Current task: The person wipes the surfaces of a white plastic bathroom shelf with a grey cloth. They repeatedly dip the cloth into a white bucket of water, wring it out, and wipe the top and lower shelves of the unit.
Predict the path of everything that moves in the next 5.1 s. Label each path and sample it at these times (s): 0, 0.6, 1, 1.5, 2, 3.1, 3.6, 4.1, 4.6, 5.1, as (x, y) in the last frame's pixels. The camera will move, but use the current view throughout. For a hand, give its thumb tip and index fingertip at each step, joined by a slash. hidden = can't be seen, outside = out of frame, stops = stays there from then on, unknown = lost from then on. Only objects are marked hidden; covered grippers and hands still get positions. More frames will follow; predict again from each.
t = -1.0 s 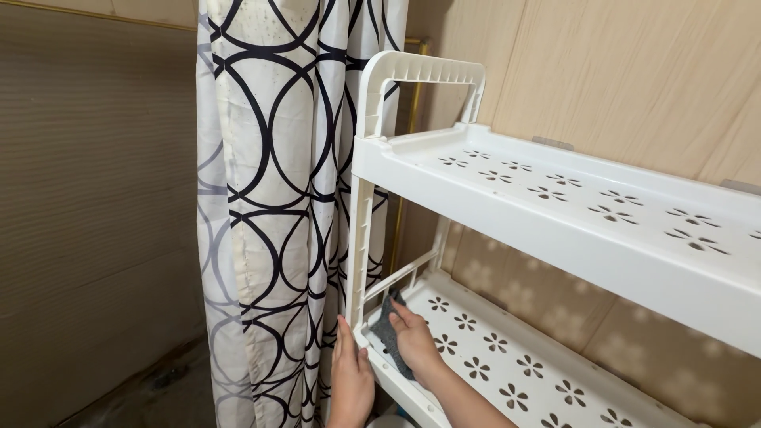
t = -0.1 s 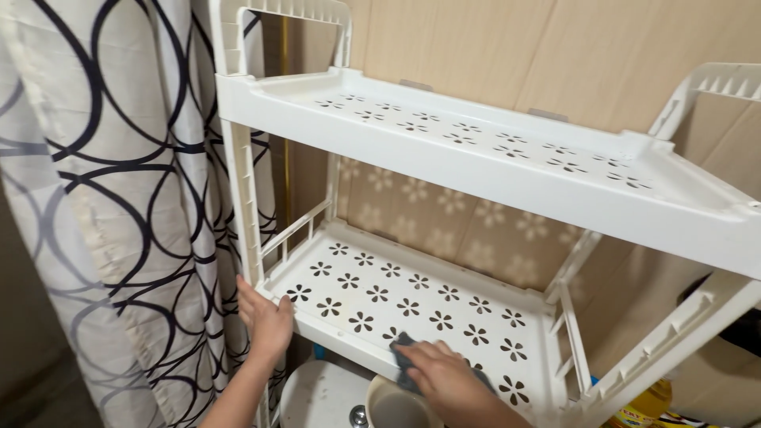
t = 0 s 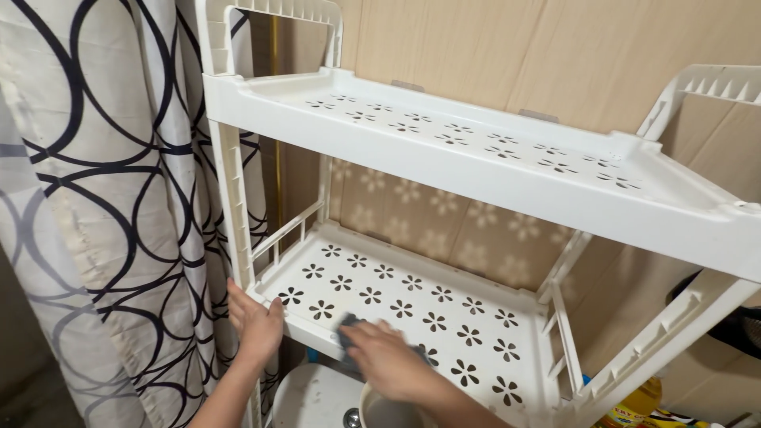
grey cloth: (352, 338) (381, 352) (471, 386) (486, 382) (428, 355) (371, 281) (309, 298) (329, 249) (330, 249) (370, 257)
left hand: (283, 293)/(223, 270) (269, 290)/(222, 270) (268, 291)/(223, 274) (269, 294)/(223, 278) (276, 295)/(232, 281) (274, 299)/(236, 285) (276, 302)/(236, 287) (274, 307)/(235, 292) (276, 309)/(236, 293) (271, 301)/(231, 290)
right hand: (355, 353)/(345, 330) (375, 375)/(373, 343) (475, 398)/(479, 374) (496, 399)/(500, 397) (425, 367)/(434, 364) (375, 295)/(371, 275) (316, 326)/(294, 317) (322, 264)/(321, 249) (331, 262)/(324, 249) (371, 267)/(369, 256)

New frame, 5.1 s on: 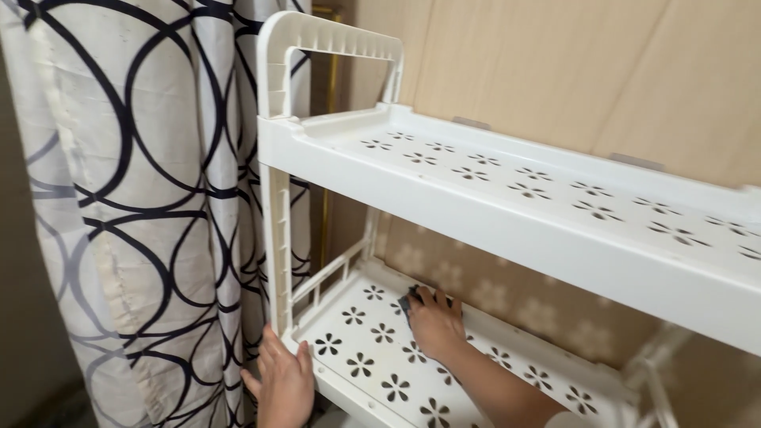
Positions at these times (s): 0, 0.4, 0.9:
grey cloth: (413, 302) (506, 347) (452, 323)
right hand: (413, 314)/(411, 300) (501, 360)/(506, 340) (437, 340)/(443, 320)

